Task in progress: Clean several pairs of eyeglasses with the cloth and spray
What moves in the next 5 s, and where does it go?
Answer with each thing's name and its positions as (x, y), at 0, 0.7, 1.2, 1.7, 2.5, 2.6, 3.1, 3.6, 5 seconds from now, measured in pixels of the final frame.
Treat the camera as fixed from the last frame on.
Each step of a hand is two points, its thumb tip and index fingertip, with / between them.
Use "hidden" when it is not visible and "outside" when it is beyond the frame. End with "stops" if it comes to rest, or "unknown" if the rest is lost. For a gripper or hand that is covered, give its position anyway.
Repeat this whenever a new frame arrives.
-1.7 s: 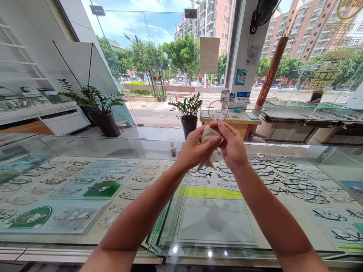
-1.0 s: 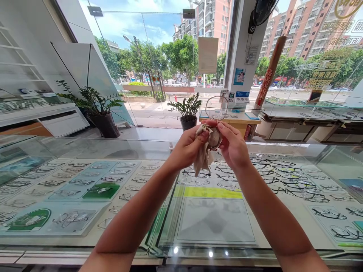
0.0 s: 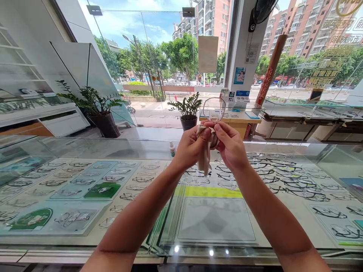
beige cleaning cloth: (205, 150) (204, 149) (205, 151) (205, 149) (214, 145) (215, 145) (215, 149) (213, 147) (220, 213)
thin rose-gold round eyeglasses: (213, 122) (214, 122) (214, 122) (217, 121) (223, 123) (225, 122) (224, 124) (223, 123) (238, 120)
left hand: (211, 129)/(210, 141) (210, 128)/(210, 139) (215, 130)/(215, 135) (212, 128)/(214, 133) (219, 132)/(223, 124) (220, 133)/(225, 126) (220, 137)/(228, 129) (213, 131)/(217, 127) (224, 185)/(230, 183)
right hand: (215, 125)/(204, 125) (215, 124)/(206, 124) (214, 125)/(208, 126) (217, 124)/(214, 124) (221, 125)/(217, 123) (222, 125)/(218, 123) (219, 126)/(216, 124) (222, 125)/(217, 124) (235, 122)/(230, 126)

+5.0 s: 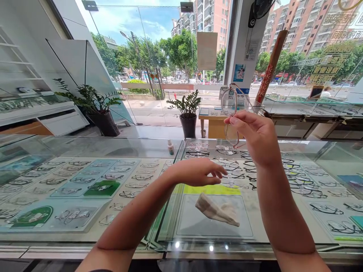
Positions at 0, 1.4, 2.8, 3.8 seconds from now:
thin rose-gold round eyeglasses: (233, 117) (205, 115) (207, 117) (208, 114)
left hand: (220, 183)/(227, 181) (199, 129)/(188, 106) (199, 132)/(189, 108) (199, 127)/(191, 107)
right hand: (231, 119)/(225, 123) (219, 134)/(224, 113) (221, 131)/(226, 113) (221, 127)/(224, 105)

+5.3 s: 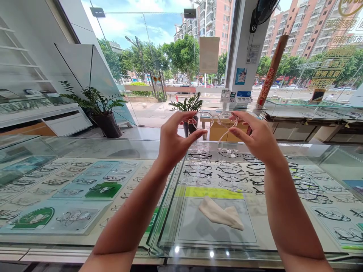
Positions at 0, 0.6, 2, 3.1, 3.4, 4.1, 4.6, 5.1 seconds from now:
left hand: (208, 132)/(198, 114) (204, 128)/(198, 112) (205, 128)/(196, 110) (204, 128)/(196, 110) (204, 128)/(196, 110) (205, 129)/(196, 110) (204, 127)/(190, 106) (204, 126)/(189, 106)
right hand: (228, 129)/(229, 113) (225, 130)/(229, 116) (225, 129)/(226, 114) (225, 130)/(227, 113) (225, 129)/(227, 113) (225, 129)/(227, 113) (225, 125)/(228, 104) (223, 127)/(225, 106)

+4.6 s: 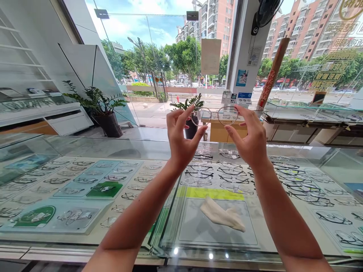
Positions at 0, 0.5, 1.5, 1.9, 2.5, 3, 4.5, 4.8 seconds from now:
thin rose-gold round eyeglasses: (214, 116) (212, 117) (213, 119) (214, 121) (213, 121) (221, 125) (229, 136) (244, 140)
left hand: (207, 128)/(194, 107) (207, 127)/(193, 107) (209, 129)/(194, 108) (209, 130)/(196, 110) (206, 130)/(203, 115) (210, 131)/(219, 140) (204, 138)/(196, 147) (209, 147)/(199, 153)
right hand: (228, 126)/(231, 105) (225, 128)/(229, 107) (241, 116)/(230, 114) (239, 116)/(227, 118) (235, 121)/(225, 119) (223, 131)/(224, 128) (232, 139)/(234, 141) (248, 141)/(250, 143)

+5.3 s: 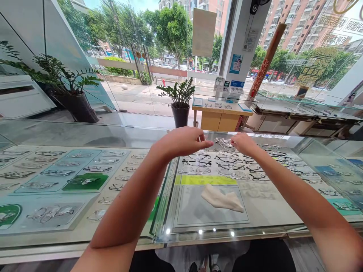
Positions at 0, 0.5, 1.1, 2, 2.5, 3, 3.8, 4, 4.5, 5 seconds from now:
left hand: (215, 144)/(202, 147) (214, 149)/(202, 151) (214, 151)/(201, 153) stops
right hand: (232, 143)/(233, 146) (229, 146)/(229, 149) (228, 144)/(227, 146) (227, 143)/(228, 146) (229, 147)/(229, 148) (228, 150)/(227, 147) (229, 149)/(229, 148) (228, 148)/(227, 147) (227, 152)/(228, 153) (229, 147)/(229, 149)

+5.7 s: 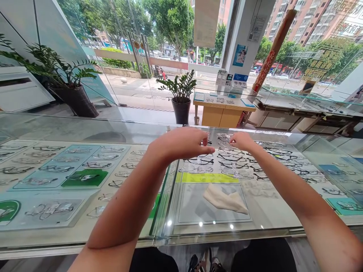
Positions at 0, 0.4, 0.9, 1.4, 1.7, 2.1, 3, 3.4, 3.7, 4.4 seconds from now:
black-framed eyeglasses: hidden (227, 136) (230, 134) (234, 112) (234, 115) (257, 107) (239, 117) (243, 116) (244, 115) (261, 100)
left hand: (215, 151)/(202, 152) (214, 150)/(200, 151) (213, 151)/(199, 152) (233, 117)/(226, 120) (233, 118)/(226, 121) (258, 113)/(246, 113) (206, 107)/(212, 106) (216, 112)/(230, 103) (227, 123)/(236, 120) (222, 119)/(220, 123)
right hand: (230, 143)/(231, 145) (231, 137)/(230, 138) (234, 132)/(234, 135) (239, 116)/(238, 119) (238, 121)/(239, 126) (261, 112)/(260, 116) (244, 120)/(245, 124) (243, 116)/(242, 120) (244, 113)/(243, 117) (261, 100)/(259, 102)

